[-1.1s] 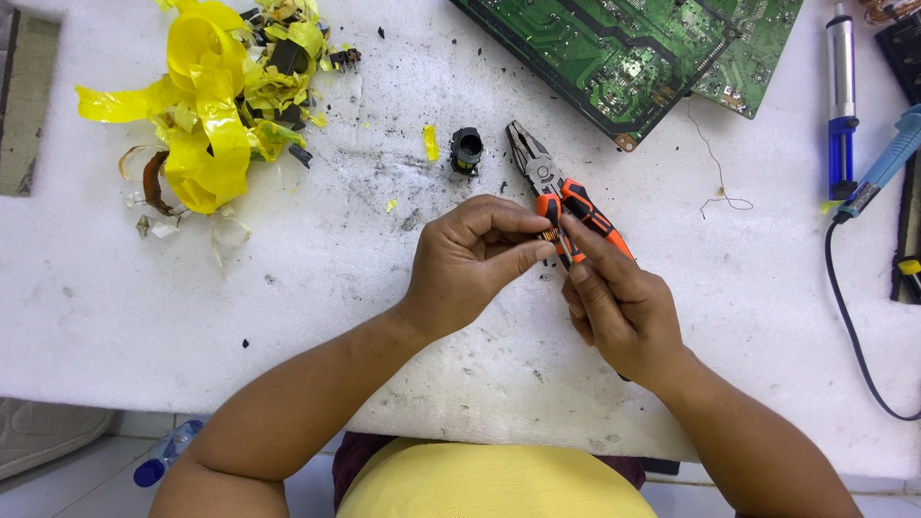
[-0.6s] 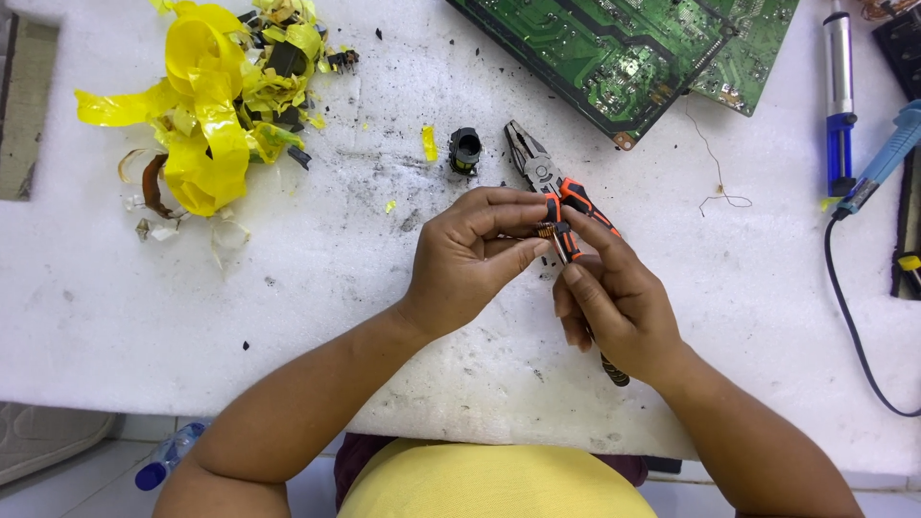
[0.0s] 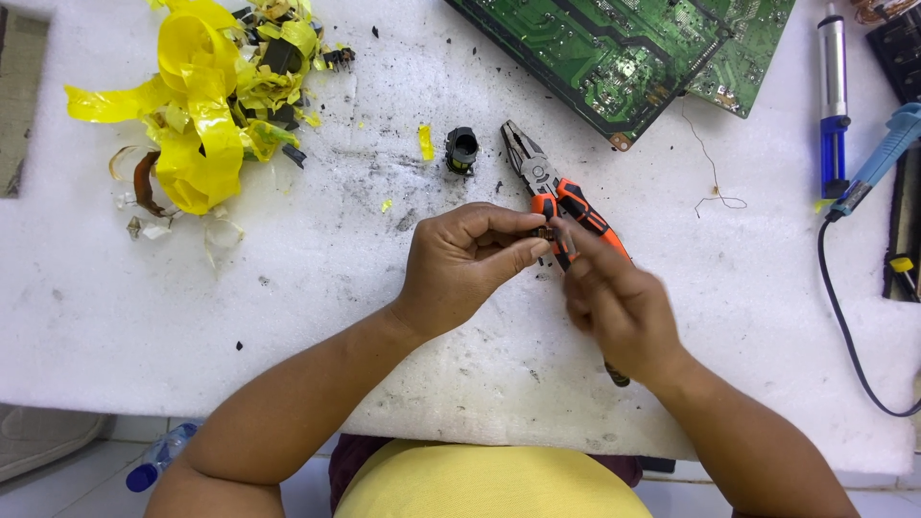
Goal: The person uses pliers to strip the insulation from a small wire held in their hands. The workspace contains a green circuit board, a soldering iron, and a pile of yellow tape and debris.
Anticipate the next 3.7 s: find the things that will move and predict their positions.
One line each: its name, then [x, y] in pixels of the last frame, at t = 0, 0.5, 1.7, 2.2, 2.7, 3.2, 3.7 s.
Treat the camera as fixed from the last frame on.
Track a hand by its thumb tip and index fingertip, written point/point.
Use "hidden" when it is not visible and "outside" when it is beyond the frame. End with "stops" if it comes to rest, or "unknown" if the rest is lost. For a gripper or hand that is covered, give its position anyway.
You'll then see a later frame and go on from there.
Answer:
small copper-wound coil: [545, 232] [546, 229] [553, 230] [525, 204] [538, 199] [541, 196] [546, 198]
screwdriver with black and yellow handle: [590, 309] [584, 315] [611, 293] [682, 279] [592, 281] [583, 265] [590, 268]
left hand: [541, 247]/[540, 218] [540, 244]/[537, 205] [550, 244]/[551, 224] [521, 218]/[519, 194] [528, 191]/[529, 190] stops
right hand: [584, 267]/[557, 227] [574, 269]/[553, 209] [605, 245]/[588, 202] [695, 212]/[665, 195] [570, 238]/[551, 183] [569, 236]/[551, 193] [580, 227]/[558, 187]

